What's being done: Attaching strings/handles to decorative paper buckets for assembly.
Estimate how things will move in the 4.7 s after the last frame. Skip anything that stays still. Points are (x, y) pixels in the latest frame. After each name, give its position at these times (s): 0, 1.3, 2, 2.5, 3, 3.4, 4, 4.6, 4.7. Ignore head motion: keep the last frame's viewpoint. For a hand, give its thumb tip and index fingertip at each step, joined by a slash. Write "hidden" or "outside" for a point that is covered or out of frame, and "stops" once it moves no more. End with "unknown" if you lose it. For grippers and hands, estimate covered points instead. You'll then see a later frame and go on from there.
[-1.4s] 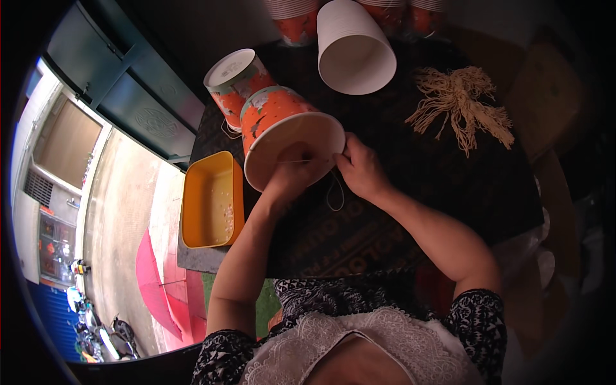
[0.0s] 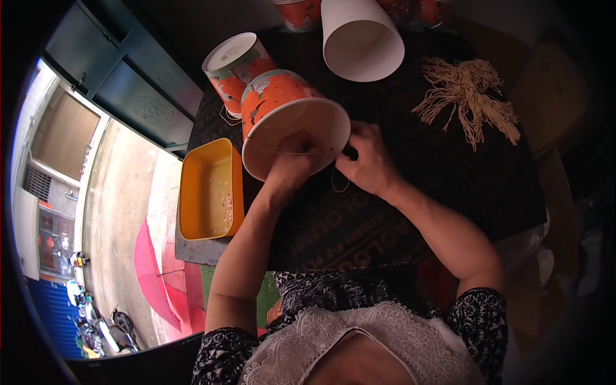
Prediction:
orange Halloween paper bucket: (291, 123) (301, 118) (301, 121) (309, 120) (308, 120) stops
twine handle string: (336, 180) hidden (331, 171) (320, 176) (322, 175) (322, 174) (323, 172) (318, 177) (312, 177)
left hand: (322, 151)/(323, 146) (334, 153)/(332, 149) (334, 148)/(334, 151) (339, 159)/(340, 159) (340, 161)/(339, 157) (340, 162)/(341, 159) (342, 164)/(340, 162) (346, 163)/(342, 158) (343, 159)/(340, 155)
right hand: (338, 154)/(336, 135) (347, 142)/(358, 146) (349, 165)/(363, 172) (349, 158)/(346, 166) (352, 163)/(353, 174) (349, 167)/(355, 177) (346, 180)/(355, 190) (341, 161)/(338, 163) (337, 197)/(326, 194)

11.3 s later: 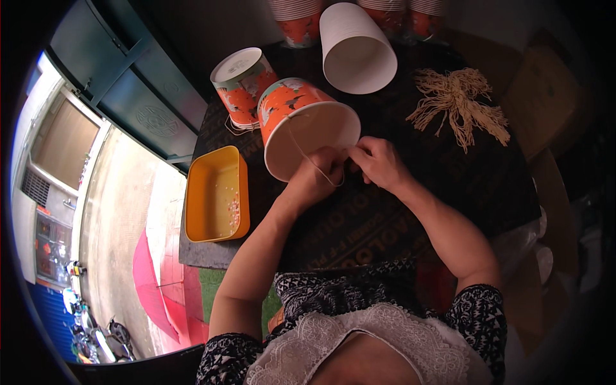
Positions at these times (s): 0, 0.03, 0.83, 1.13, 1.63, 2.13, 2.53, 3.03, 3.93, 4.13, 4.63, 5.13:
twine handle string: (324, 175) (324, 175) (324, 175) (325, 183) (325, 183) (322, 180) (322, 178) (325, 174) (322, 163) stops
left hand: (338, 170)/(340, 165) (339, 170)/(341, 165) (334, 153)/(332, 154) (341, 159)/(340, 158) (342, 159)/(342, 158) (340, 150)/(341, 155) (338, 155)/(339, 153) (335, 163)/(336, 157) (337, 163)/(338, 162) (336, 161)/(338, 161) (336, 162)/(337, 161) (334, 160)/(332, 156)
right hand: (349, 152)/(355, 157) (349, 152)/(356, 156) (364, 149)/(363, 142) (347, 162)/(353, 149) (355, 156)/(353, 149) (347, 158)/(348, 155) (347, 156)/(348, 154) (346, 157)/(346, 153) (347, 155)/(348, 153) (346, 158)/(346, 154) stops

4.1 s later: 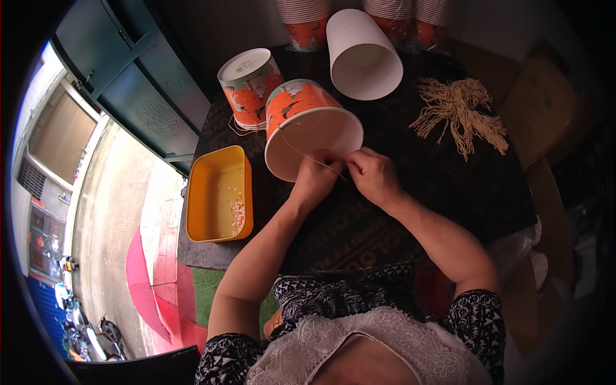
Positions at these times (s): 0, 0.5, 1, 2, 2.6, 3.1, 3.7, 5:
orange Halloween paper bucket: (311, 127) (310, 129) (308, 130) (302, 132) (301, 131) (305, 126) (319, 129) (250, 147)
twine handle string: (324, 166) (325, 170) (325, 168) (319, 167) (320, 166) (320, 161) (323, 163) (337, 206)
left hand: (339, 165)/(340, 165) (339, 166)/(340, 165) (337, 164)/(335, 161) (334, 164)/(331, 162) (330, 162)/(327, 161) (329, 159)/(327, 161) (342, 166)/(342, 164) (165, 162)/(183, 157)
right hand: (349, 162)/(349, 159) (354, 164)/(351, 160) (352, 164)/(347, 161) (348, 162)/(346, 161) (352, 169)/(346, 167) (353, 171)/(346, 173) (355, 143)/(360, 153) (372, 136)/(360, 114)

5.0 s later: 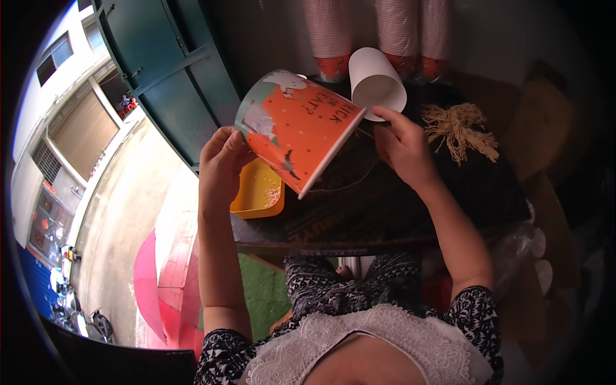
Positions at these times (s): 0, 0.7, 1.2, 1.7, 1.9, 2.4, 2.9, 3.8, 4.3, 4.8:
orange Halloween paper bucket: (298, 130) (313, 118) (332, 125) (303, 136) (301, 126) (316, 111) (327, 114) (343, 96) (358, 77) (346, 60)
twine handle string: (354, 181) (369, 201) (373, 199) (358, 199) (357, 185) (382, 109) (384, 114) (402, 96) (410, 91) hidden
left hand: (235, 131)/(246, 133) (243, 124)/(253, 123) (252, 145)/(256, 137) (233, 133)/(253, 127) (236, 130)/(253, 127) (253, 119)/(265, 122) (265, 122)/(278, 124) (284, 110)/(295, 114) (299, 84)/(306, 92) (292, 69)/(290, 74)
right hand: (379, 129)/(371, 117) (375, 115)/(387, 116) (375, 107)/(389, 110) (380, 124)/(381, 128) (380, 128)/(379, 118) (338, 178)/(330, 157) (342, 170)/(349, 166) (371, 150)/(381, 149) (380, 127)/(384, 121) (374, 112)/(382, 105)

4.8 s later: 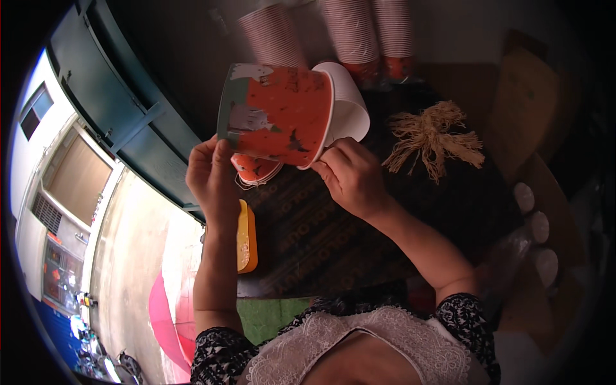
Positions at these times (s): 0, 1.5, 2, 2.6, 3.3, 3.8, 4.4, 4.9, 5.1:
orange Halloween paper bucket: (275, 114) (237, 131) (247, 139) (248, 145) (249, 147) (252, 146) (255, 140) (261, 133) (259, 135)
left hand: (219, 143)/(223, 143) (218, 128)/(210, 127) (228, 137)/(222, 135) (233, 143)/(226, 139) (236, 146)/(229, 143) (239, 146)/(231, 142) (243, 141)/(235, 137) (248, 132)/(241, 129) (244, 134)/(238, 129)
right hand: (320, 163)/(326, 155) (367, 174)/(365, 176) (368, 176)/(366, 178) (369, 178)/(368, 179) (369, 179)/(368, 180) (367, 181)/(366, 183) (375, 177)/(373, 178) (373, 178)/(371, 180) (364, 183)/(363, 185)

